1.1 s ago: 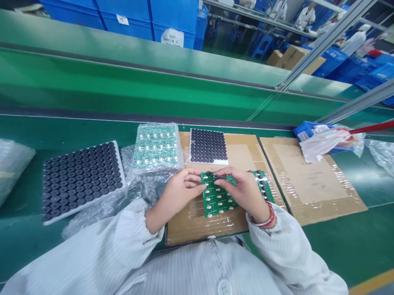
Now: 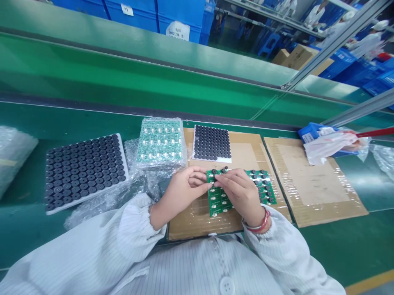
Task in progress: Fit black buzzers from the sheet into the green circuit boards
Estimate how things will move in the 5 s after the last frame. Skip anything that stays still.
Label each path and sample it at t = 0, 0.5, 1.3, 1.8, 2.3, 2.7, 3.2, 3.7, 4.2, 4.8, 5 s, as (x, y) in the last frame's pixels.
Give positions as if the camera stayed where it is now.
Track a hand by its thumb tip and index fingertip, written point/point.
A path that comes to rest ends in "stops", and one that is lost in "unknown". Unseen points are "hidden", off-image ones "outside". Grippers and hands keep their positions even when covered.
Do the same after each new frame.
round black buzzer: hidden hidden hidden hidden hidden hidden hidden hidden (215, 156) (230, 160) (237, 168)
right hand: (220, 182)/(213, 177) (220, 183)/(213, 182) (221, 180)/(215, 181) (221, 182)/(213, 182) (230, 183)/(212, 179) (229, 163)/(220, 161) (216, 160)/(214, 160) (216, 159)/(216, 158) (216, 160)/(216, 159) (232, 162)/(229, 159) (239, 171)/(236, 167)

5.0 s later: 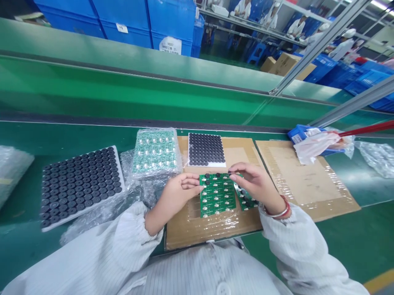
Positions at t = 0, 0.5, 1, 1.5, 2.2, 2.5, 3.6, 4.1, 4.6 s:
round black buzzer: (230, 173) (222, 181) stops
left hand: (204, 188)/(199, 179) (206, 192)/(201, 184) (207, 192)/(202, 183) (206, 192)/(202, 183) (208, 194)/(204, 185) (207, 194)/(203, 186) (208, 194)/(203, 186) (206, 192)/(201, 185) (205, 190)/(201, 183)
right hand: (231, 176)/(229, 172) (225, 185)/(223, 183) (225, 186)/(220, 179) (225, 187)/(223, 182) (225, 187)/(221, 182) (227, 188)/(218, 182) (225, 187)/(221, 182) (224, 192)/(218, 181) (223, 194)/(219, 181)

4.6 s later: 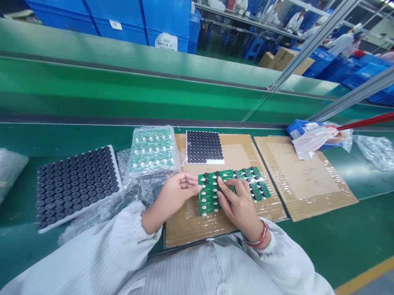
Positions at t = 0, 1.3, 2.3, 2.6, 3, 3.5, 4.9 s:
round black buzzer: hidden (221, 159) (237, 173) (233, 173) (231, 173) stops
right hand: (221, 191)/(218, 178) (222, 159)/(220, 159) (237, 176)/(238, 171) (236, 176)/(235, 173) (234, 176)/(232, 175) (234, 177)/(231, 176) (239, 179)/(226, 171)

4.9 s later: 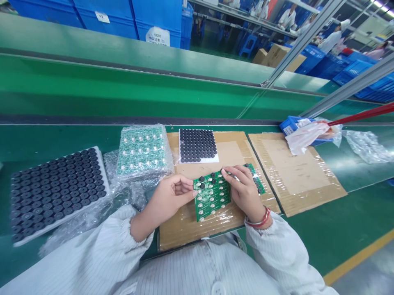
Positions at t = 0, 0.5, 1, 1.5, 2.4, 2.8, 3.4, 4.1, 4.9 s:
round black buzzer: hidden hidden hidden hidden (212, 154) (225, 154) (228, 177) (224, 178) (234, 179)
right hand: (233, 178)/(219, 171) (238, 179)/(220, 171) (215, 156)/(215, 158) (214, 157)/(211, 158) (217, 155)/(214, 157) (228, 156)/(224, 154) (230, 180)/(228, 177) (228, 184)/(224, 179) (236, 182)/(245, 174)

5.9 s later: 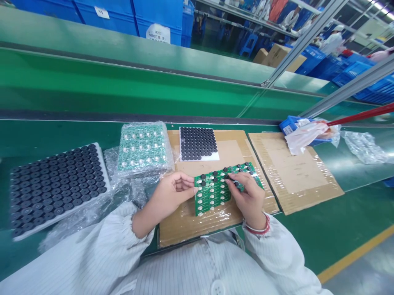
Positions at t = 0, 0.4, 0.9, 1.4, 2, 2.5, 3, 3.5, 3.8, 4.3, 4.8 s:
left hand: (200, 192)/(193, 183) (199, 191)/(194, 183) (199, 192)/(194, 184) (199, 192)/(193, 184) (199, 193)/(193, 185) (198, 192)/(191, 186) (197, 190)/(191, 183) (196, 186)/(190, 179) (197, 184)/(189, 179) stops
right hand: (229, 180)/(230, 177) (230, 180)/(226, 179) (230, 181)/(225, 178) (231, 181)/(223, 177) (228, 183)/(225, 178) (232, 183)/(224, 178) (237, 186)/(223, 176) (241, 176)/(233, 172) (249, 178)/(246, 179) (260, 185)/(256, 185) (267, 184)/(262, 185)

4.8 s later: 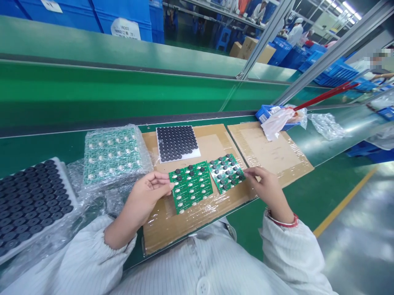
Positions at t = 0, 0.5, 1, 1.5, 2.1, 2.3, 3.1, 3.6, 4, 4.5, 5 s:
green circuit board panel: (191, 186) (187, 177) (175, 163) (169, 159) (189, 183) (191, 188) (196, 203) stops
round black buzzer: (179, 178) (174, 174) (153, 167) (144, 164) (173, 176) (178, 179) (182, 194) (181, 195) (183, 196) stops
round black buzzer: (191, 173) (189, 167) (170, 154) (161, 150) (189, 169) (192, 174) (195, 187) stops
round black buzzer: hidden hidden hidden hidden (216, 166) (216, 167) (209, 173) (208, 176) (207, 176) stops
round black buzzer: (203, 169) (201, 160) (185, 142) (177, 137) (203, 164) (204, 171) (207, 182) stops
left hand: (178, 184)/(169, 179) (168, 182)/(159, 177) (151, 178)/(137, 174) (141, 175)/(127, 171) (167, 184)/(159, 178) (174, 186)/(166, 179) (179, 197)/(177, 189) (178, 198)/(176, 191) (178, 201)/(177, 194) (178, 203)/(178, 195) (177, 204)/(177, 196)
right hand: (247, 173)/(244, 173) (242, 177)/(240, 177) (235, 180)/(235, 182) (203, 174)/(201, 171) (217, 169)/(220, 168) (217, 169)/(220, 167) (212, 175)/(210, 170) (211, 179)/(211, 174) (212, 180)/(210, 174) (216, 184)/(206, 181) (216, 183)/(204, 181)

